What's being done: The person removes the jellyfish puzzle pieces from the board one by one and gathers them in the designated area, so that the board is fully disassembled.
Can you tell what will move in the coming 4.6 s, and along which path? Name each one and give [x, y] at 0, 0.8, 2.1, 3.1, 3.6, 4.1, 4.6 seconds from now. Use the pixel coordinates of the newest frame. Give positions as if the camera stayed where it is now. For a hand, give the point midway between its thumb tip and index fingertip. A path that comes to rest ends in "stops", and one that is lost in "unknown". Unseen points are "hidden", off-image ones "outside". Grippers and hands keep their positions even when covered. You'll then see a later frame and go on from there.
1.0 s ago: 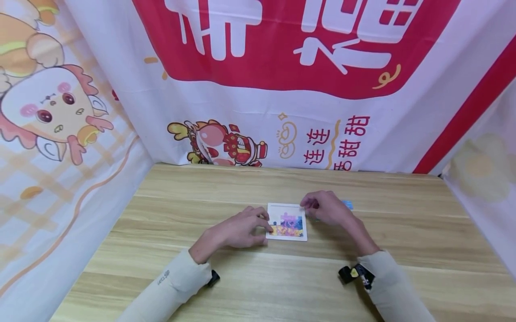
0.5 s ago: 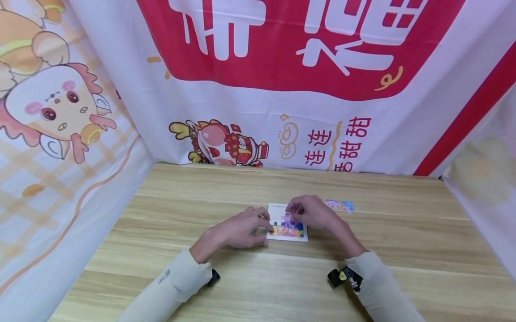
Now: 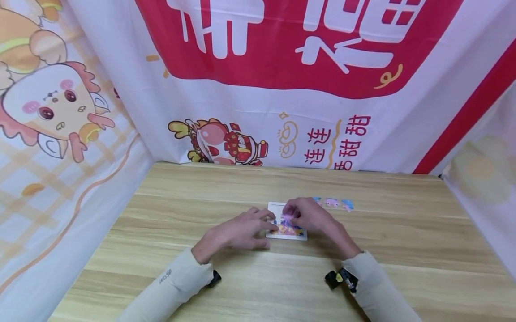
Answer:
pink-purple center puzzle piece: [287, 220] [288, 217] [325, 209] [336, 213] [334, 215] stops
right hand: [282, 218] [286, 212] [325, 204] [332, 207] [330, 213] [328, 213] [322, 211]

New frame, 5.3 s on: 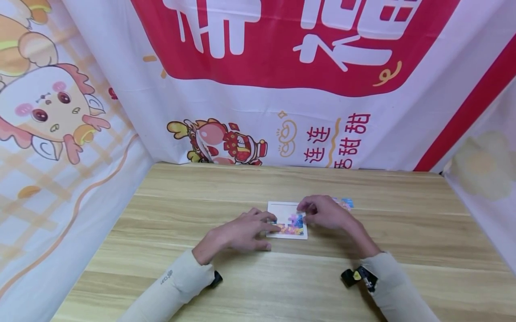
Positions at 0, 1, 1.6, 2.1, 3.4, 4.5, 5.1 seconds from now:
purple and blue edge puzzle piece: [298, 220] [297, 219] [298, 218] [312, 214] [346, 215] [351, 216] [352, 216]
right hand: [297, 215] [292, 217] [294, 213] [308, 210] [339, 210] [345, 215] [338, 213]

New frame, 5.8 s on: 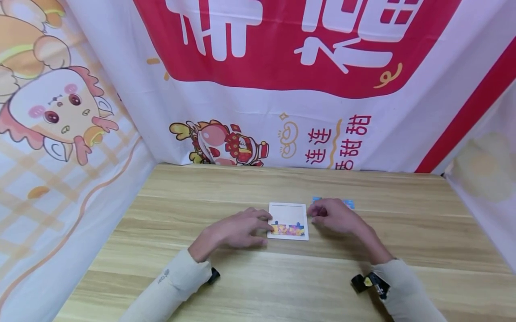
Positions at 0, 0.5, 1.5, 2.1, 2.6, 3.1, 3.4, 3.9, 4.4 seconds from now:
yellow and blue corner puzzle piece: [275, 229] [275, 229] [276, 229] [277, 229] [287, 230] [295, 231] [302, 232] [318, 231] [323, 232]
right hand: [306, 217] [286, 222] [274, 226] [276, 222] [285, 223] [294, 225] [301, 226] [315, 223] [318, 224]

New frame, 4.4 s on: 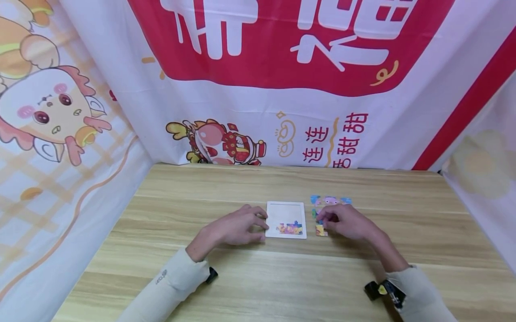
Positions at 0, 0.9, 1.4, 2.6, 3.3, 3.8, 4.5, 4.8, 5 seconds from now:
pink and orange edge puzzle piece: [285, 229] [285, 229] [285, 229] [284, 230] [308, 228] [325, 227] [338, 229] stops
right hand: [316, 223] [302, 224] [283, 226] [284, 225] [306, 221] [320, 222] [334, 224] stops

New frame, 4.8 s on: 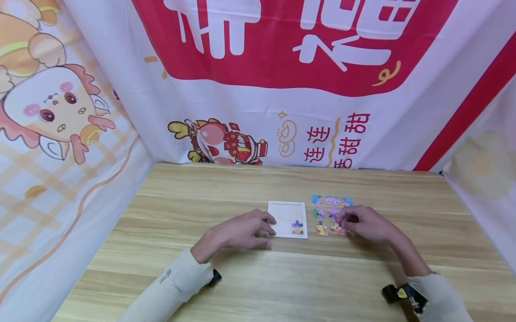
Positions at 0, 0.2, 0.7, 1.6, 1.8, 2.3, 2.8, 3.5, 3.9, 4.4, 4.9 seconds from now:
right hand: [334, 224] [334, 224] [333, 228] [325, 226] [322, 225] [307, 222] [294, 226] [294, 227] [293, 228] [294, 225] [296, 221]

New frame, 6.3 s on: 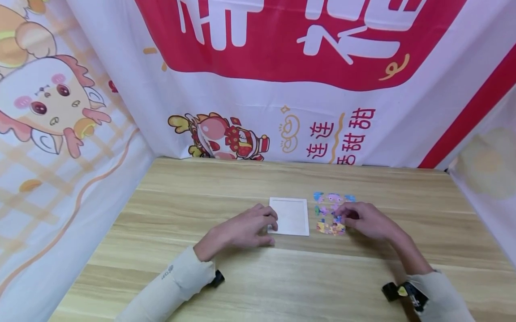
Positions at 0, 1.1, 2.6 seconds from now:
blue, pink and orange corner puzzle piece: [340, 224] [335, 225] [358, 227]
right hand: [334, 219] [328, 223] [354, 222]

